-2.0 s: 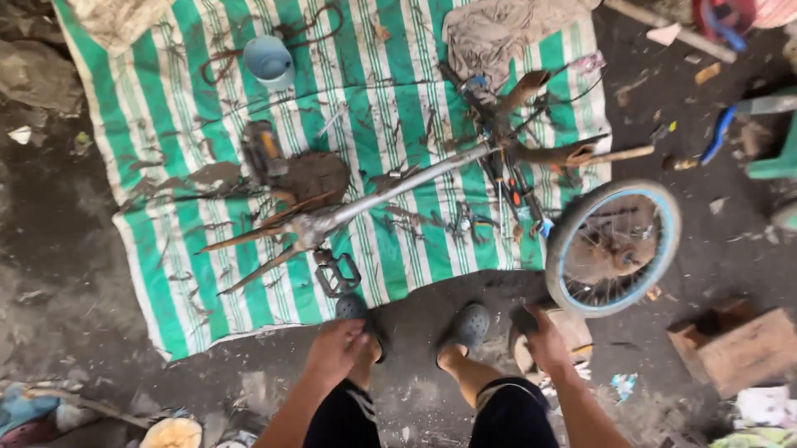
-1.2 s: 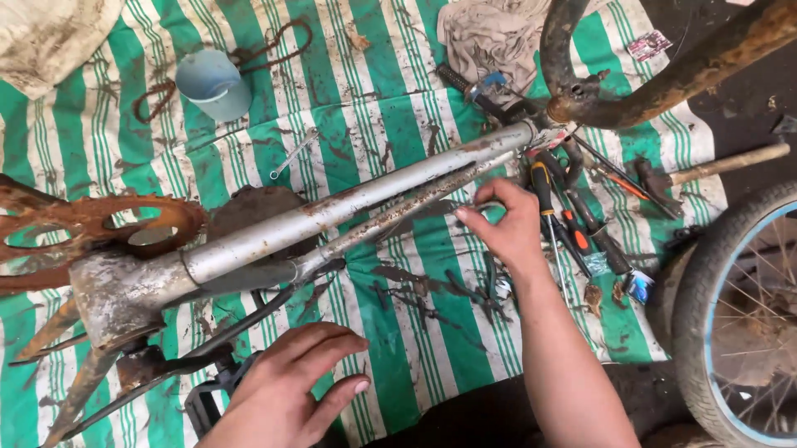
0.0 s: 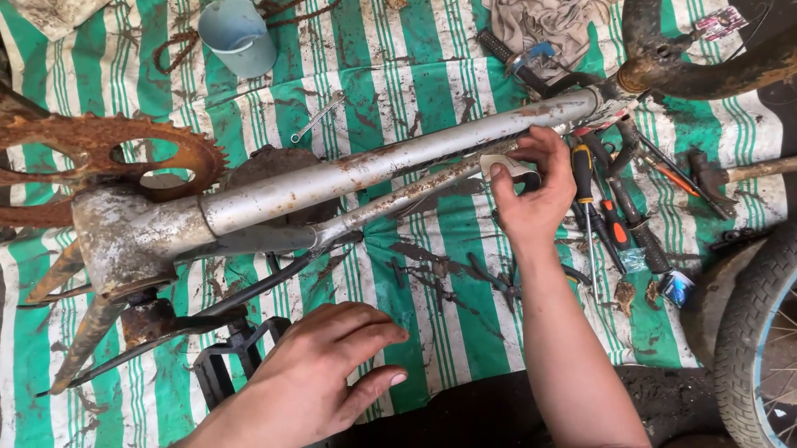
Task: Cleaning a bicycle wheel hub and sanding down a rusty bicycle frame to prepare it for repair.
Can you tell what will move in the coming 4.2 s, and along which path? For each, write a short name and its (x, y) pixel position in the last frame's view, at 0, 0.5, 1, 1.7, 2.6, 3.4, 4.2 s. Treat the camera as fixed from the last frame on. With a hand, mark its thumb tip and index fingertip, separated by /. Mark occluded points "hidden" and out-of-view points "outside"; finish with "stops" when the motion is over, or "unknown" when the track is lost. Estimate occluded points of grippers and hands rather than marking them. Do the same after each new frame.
piece of sandpaper: (507, 169) (486, 180) (508, 174) (606, 110) (417, 143) (568, 99) (379, 157)
left hand: (407, 374)/(406, 340) (409, 380)/(409, 343) (406, 379)/(407, 344) (372, 370)/(370, 333) (409, 398)/(409, 359) (410, 414)/(413, 369) (407, 413)/(412, 363)
right hand: (500, 165)/(531, 130) (481, 175)/(506, 147) (506, 173)/(529, 133) (608, 139)/(608, 115) (441, 158)/(437, 121) (577, 121)/(580, 96) (428, 160)/(385, 131)

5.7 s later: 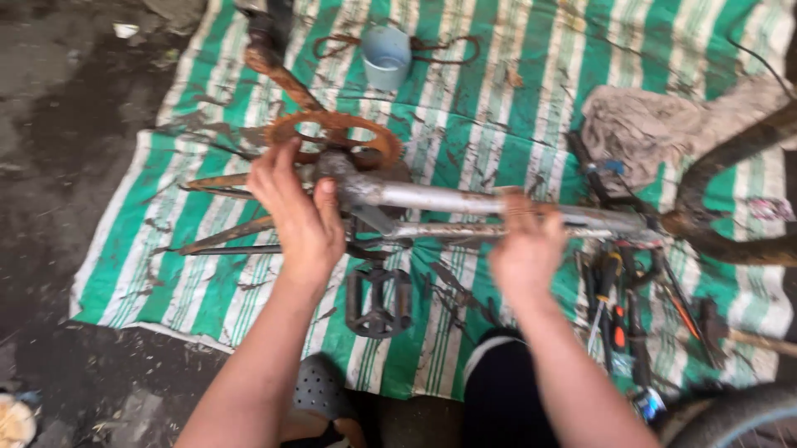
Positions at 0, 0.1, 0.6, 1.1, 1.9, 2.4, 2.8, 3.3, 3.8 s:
piece of sandpaper: (511, 199) (426, 185) (476, 190) (579, 207) (439, 197) (486, 202) (627, 213) (458, 201) (534, 204)
left hand: (324, 182)/(295, 139) (319, 177)/(289, 138) (307, 171)/(280, 141) (322, 166)/(299, 137) (315, 166)/(294, 138) (325, 177)/(300, 142) (328, 173)/(307, 143) (332, 176)/(308, 146) (335, 177)/(314, 145)
right hand: (512, 231)/(507, 192) (438, 226)/(428, 180) (481, 220)/(467, 182) (570, 230)/(564, 213) (442, 238)/(440, 201) (496, 233)/(511, 195) (629, 254)/(638, 204) (466, 246)/(467, 194) (550, 197)/(533, 212)

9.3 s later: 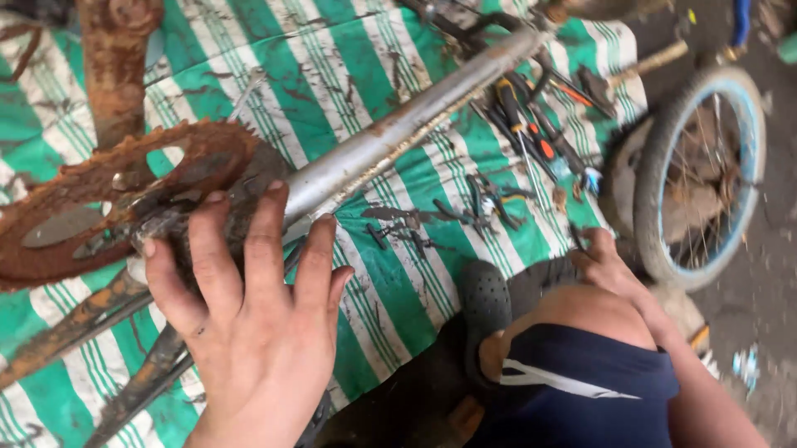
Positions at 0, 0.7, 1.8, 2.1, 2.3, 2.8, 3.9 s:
piece of sandpaper: (578, 236) (502, 76) (365, 173) (427, 132) (477, 88) (481, 79) (473, 81)
left hand: (346, 268)/(323, 226) (388, 319)/(279, 280) (295, 324)/(261, 292) (294, 325)/(264, 302) (292, 310)/(258, 305) (268, 328)/(242, 313) (276, 330)/(248, 309)
right hand: (575, 265)/(572, 258) (520, 101)/(496, 73) (396, 200)/(354, 163) (469, 164)/(420, 120) (477, 130)/(459, 86) (486, 112)/(468, 75) (494, 115)/(484, 102)

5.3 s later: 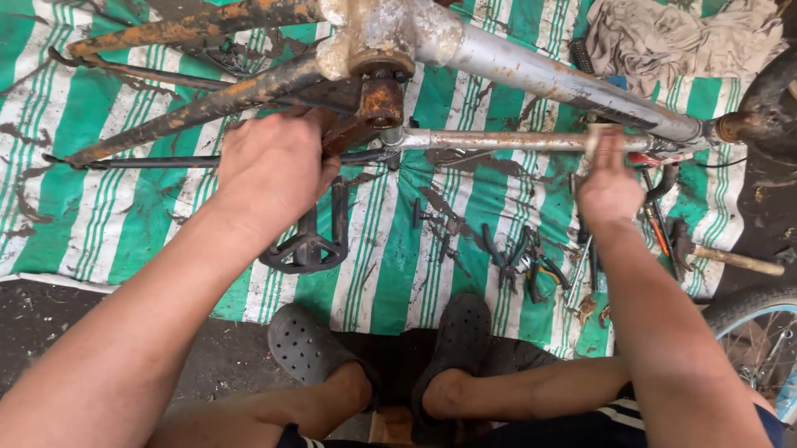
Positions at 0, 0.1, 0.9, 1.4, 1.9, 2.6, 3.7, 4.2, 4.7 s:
piece of sandpaper: (603, 138) (611, 136) (502, 136) (606, 137) (588, 143) (625, 142) (464, 142) (437, 137) (543, 135)
right hand: (587, 183)/(604, 131) (589, 180)/(619, 130) (485, 182)/(493, 128) (564, 178)/(600, 131) (571, 181)/(591, 134) (593, 183)/(631, 135) (490, 189)/(480, 133) (457, 176)/(456, 138) (545, 165)/(544, 138)

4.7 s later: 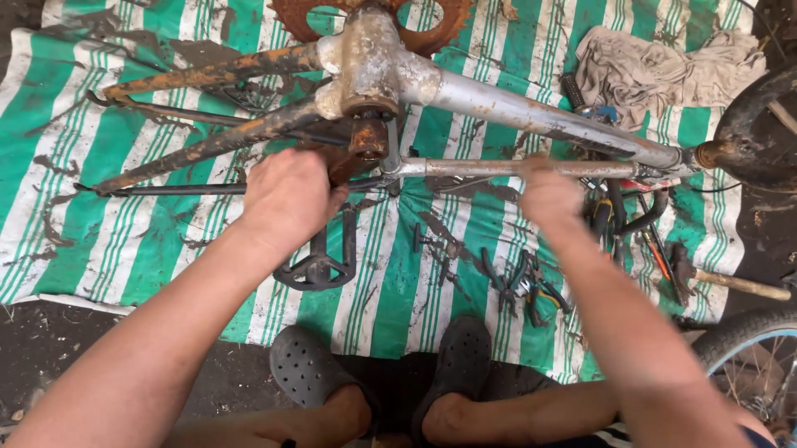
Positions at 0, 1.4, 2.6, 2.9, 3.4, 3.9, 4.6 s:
piece of sandpaper: (536, 165) (439, 165) (440, 168) (587, 170) (486, 171) (460, 175) (539, 232)
left hand: (340, 192)/(323, 183) (338, 195)/(332, 182) (336, 195)/(329, 183) (329, 197)/(314, 185) (329, 193)/(319, 185) (333, 196)/(320, 183) (330, 206)/(304, 168)
right hand: (538, 193)/(537, 169) (458, 203)/(453, 171) (451, 198)/(450, 163) (576, 214)/(573, 167) (488, 217)/(488, 167) (451, 218)/(468, 168) (541, 258)/(540, 227)

